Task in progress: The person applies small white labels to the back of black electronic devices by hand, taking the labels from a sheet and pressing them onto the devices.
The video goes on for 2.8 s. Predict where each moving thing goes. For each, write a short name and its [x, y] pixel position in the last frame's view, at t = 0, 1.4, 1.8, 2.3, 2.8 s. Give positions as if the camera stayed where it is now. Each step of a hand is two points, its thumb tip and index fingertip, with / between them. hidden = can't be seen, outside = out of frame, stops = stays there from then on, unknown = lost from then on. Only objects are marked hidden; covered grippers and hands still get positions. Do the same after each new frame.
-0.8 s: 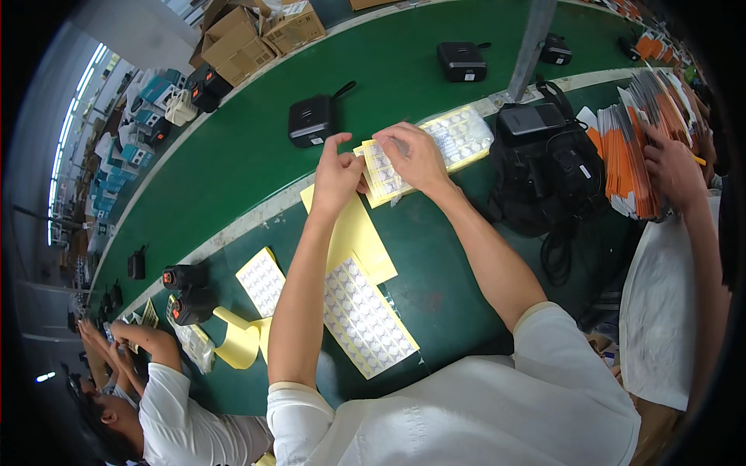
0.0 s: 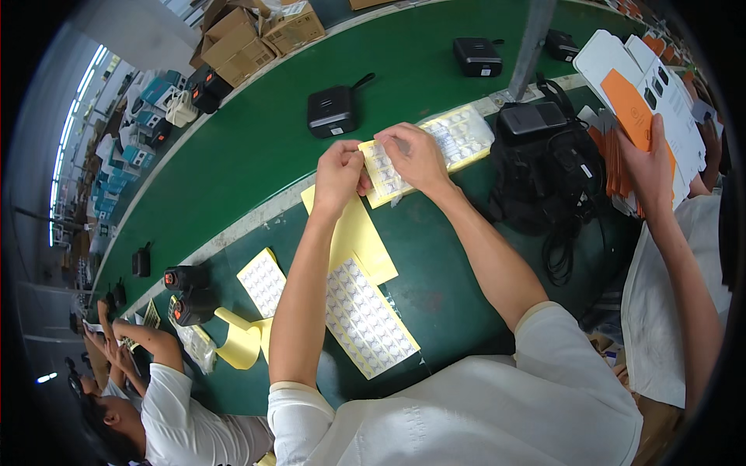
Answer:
yellow-backed sheets of white labels: [424, 155] [427, 152] [421, 155] [411, 157] [401, 160]
left hand: [362, 151]/[366, 153] [381, 151]/[369, 153] [376, 158]/[370, 152] [375, 162]/[372, 162] [362, 166]/[364, 167]
right hand: [387, 138]/[383, 135] [375, 193]/[386, 115] [375, 196]/[385, 122] [370, 200]/[381, 128] [369, 205]/[383, 134]

